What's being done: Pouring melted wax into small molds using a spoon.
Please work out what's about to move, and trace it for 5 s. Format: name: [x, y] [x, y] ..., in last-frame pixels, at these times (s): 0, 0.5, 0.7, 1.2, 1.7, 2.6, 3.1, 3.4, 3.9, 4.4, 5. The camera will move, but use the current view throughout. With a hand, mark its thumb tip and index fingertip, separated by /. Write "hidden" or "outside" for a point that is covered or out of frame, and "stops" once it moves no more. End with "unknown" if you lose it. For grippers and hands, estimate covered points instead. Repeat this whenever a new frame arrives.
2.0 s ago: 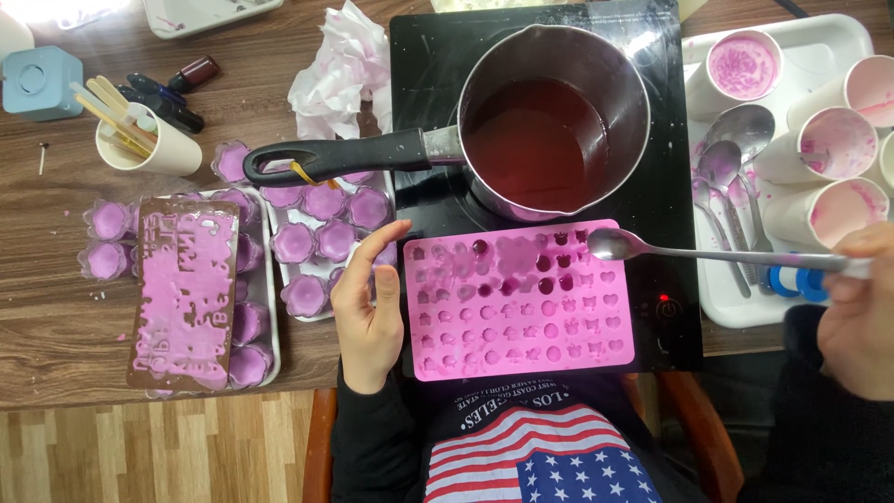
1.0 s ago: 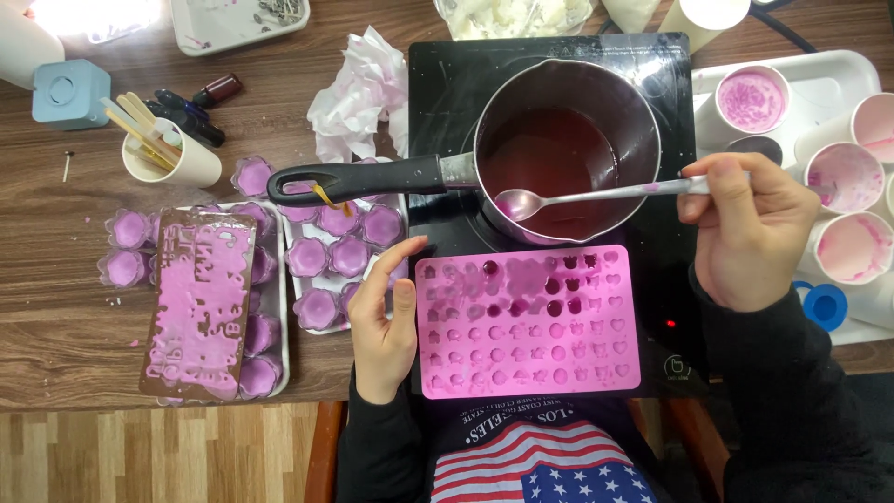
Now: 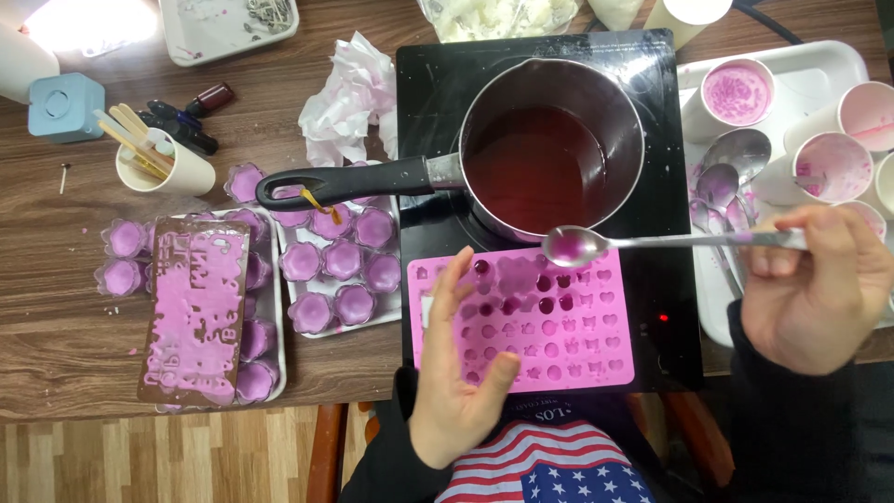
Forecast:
long-handled metal spoon: [677, 240] [692, 266] [693, 262] [694, 270] [721, 276] [615, 166] [597, 184] [608, 182] [677, 227] [691, 279] [691, 277]
left hand: [520, 355]/[458, 258] [571, 355]/[500, 262] [584, 355]/[506, 261] [590, 354]/[511, 259] [580, 355]/[501, 260] [572, 363]/[491, 268] [566, 365]/[485, 270] [564, 364]/[483, 267] [574, 367]/[494, 270] stops
right hand: [822, 221]/[788, 245] [822, 258]/[793, 283] [825, 260]/[793, 281] [828, 271]/[794, 287] [870, 291]/[834, 303] [685, 151]/[668, 162] [696, 151]/[668, 171] [735, 158]/[708, 177] [825, 209]/[789, 232] [823, 267]/[793, 290] [812, 270]/[783, 288]

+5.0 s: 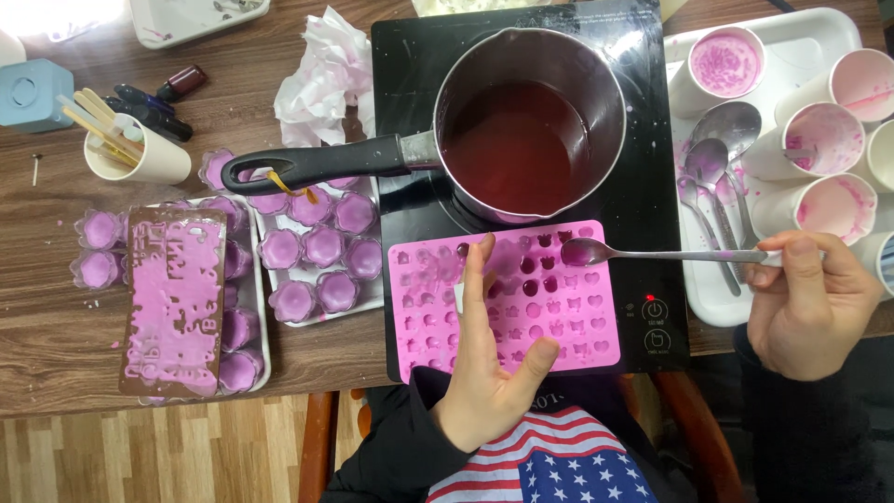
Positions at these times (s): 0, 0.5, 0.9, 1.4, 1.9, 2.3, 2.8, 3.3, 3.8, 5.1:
long-handled metal spoon: [679, 256] [687, 258] [692, 245] [633, 157] [557, 154] [568, 168] [594, 170] [688, 223] [692, 262] [702, 261]
left hand: [552, 344]/[474, 247] [554, 344]/[474, 247] [548, 345]/[470, 249] [547, 347]/[463, 250] [546, 350]/[463, 253] [545, 348]/[456, 252] [549, 352]/[461, 252] [565, 351]/[478, 251] [583, 355]/[498, 253] [579, 355]/[490, 254]
right hand: [800, 245]/[771, 264] [814, 250]/[784, 270] [832, 228]/[803, 254] [760, 160]/[724, 164] [612, 148]/[609, 147] [653, 143]/[630, 159] [732, 160]/[700, 175] [851, 222]/[812, 243] [827, 255]/[791, 271] [830, 259]/[802, 276]

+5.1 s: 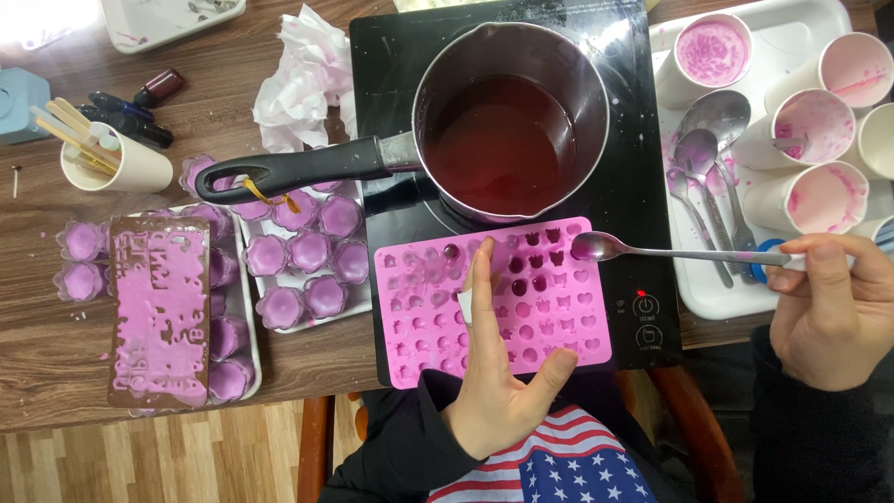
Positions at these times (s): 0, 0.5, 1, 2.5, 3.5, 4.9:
long-handled metal spoon: [696, 254] [710, 256] [715, 265] hidden [569, 153] [682, 234]
right hand: [825, 249]/[797, 267] [835, 253]/[809, 268] [831, 269]/[811, 277] unknown

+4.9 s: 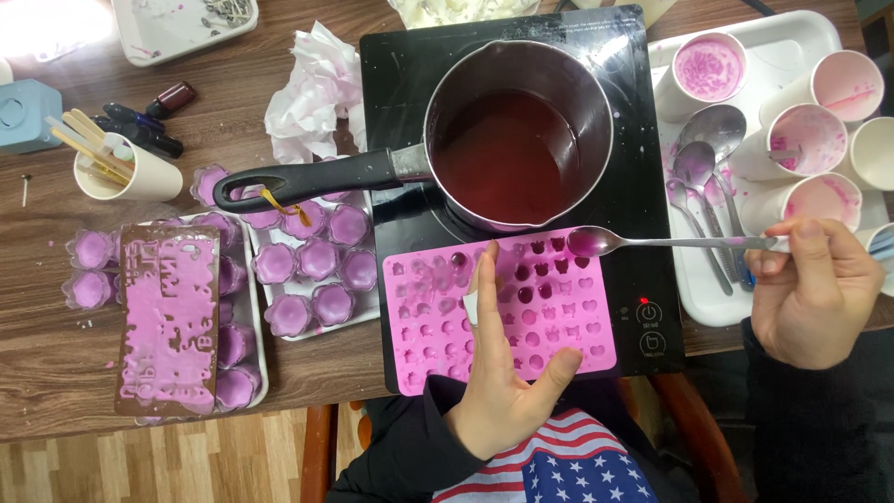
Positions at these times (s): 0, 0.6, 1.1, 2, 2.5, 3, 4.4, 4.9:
long-handled metal spoon: [680, 242] [691, 239] [696, 241] [707, 229] [710, 235] [697, 269] [730, 256] [610, 147]
left hand: [574, 355]/[485, 260] [574, 357]/[484, 261] [571, 356]/[483, 262] [566, 357]/[475, 262] [567, 355]/[477, 260] [567, 356]/[476, 260] [563, 356]/[471, 262] [558, 354]/[465, 262]
right hand: [807, 232]/[785, 254] [808, 226]/[780, 245] [817, 235]/[791, 253] [869, 205]/[831, 239] [831, 229]/[809, 246] [790, 278]/[786, 279] [805, 241]/[786, 237] [709, 127]/[686, 143]

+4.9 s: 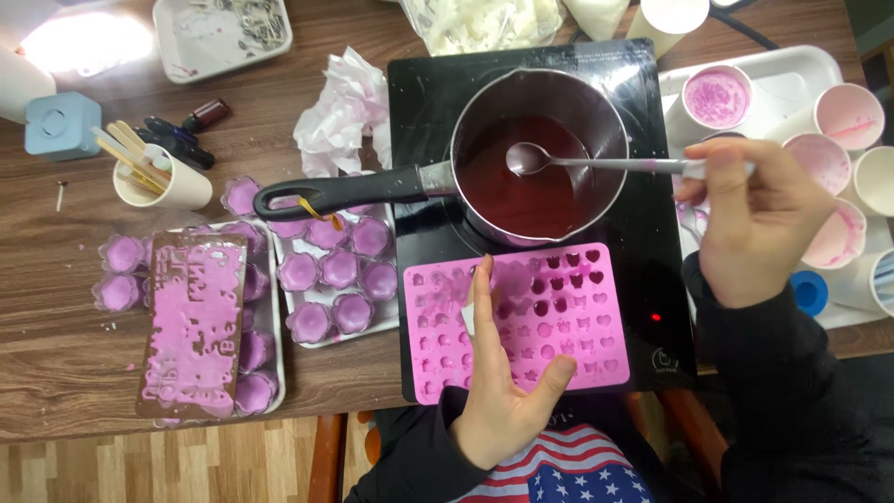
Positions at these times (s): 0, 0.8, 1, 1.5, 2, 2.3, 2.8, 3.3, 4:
long-handled metal spoon: [624, 165] [582, 187] [599, 187] [618, 187] [684, 238] [687, 277] [677, 290] [683, 288] [690, 287]
left hand: [571, 362]/[481, 270] [570, 361]/[476, 269] [571, 361]/[478, 271] [574, 362]/[482, 269] [560, 353]/[476, 267] [538, 345]/[468, 265] [543, 346]/[471, 267] [551, 348]/[474, 267] [551, 350]/[473, 267]
right hand: [719, 148]/[697, 164] [695, 162]/[668, 179] [722, 165]/[695, 182] [749, 170]/[722, 188] [837, 218]/[801, 245] [827, 262]/[793, 279] [792, 278]/[766, 290] [801, 277]/[780, 296] [810, 269]/[788, 289]

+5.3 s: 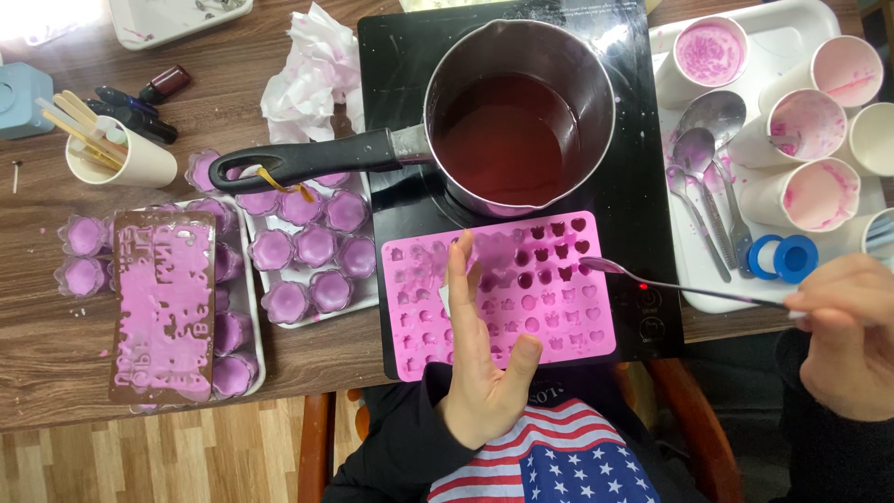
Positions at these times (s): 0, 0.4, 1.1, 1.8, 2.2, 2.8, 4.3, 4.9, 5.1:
long-handled metal spoon: [694, 291] [655, 306] [613, 234] [569, 158] [584, 142] [651, 154] [701, 259] [692, 223] [684, 164]
right hand: [827, 307]/[805, 300] [754, 342]/[758, 330] unknown

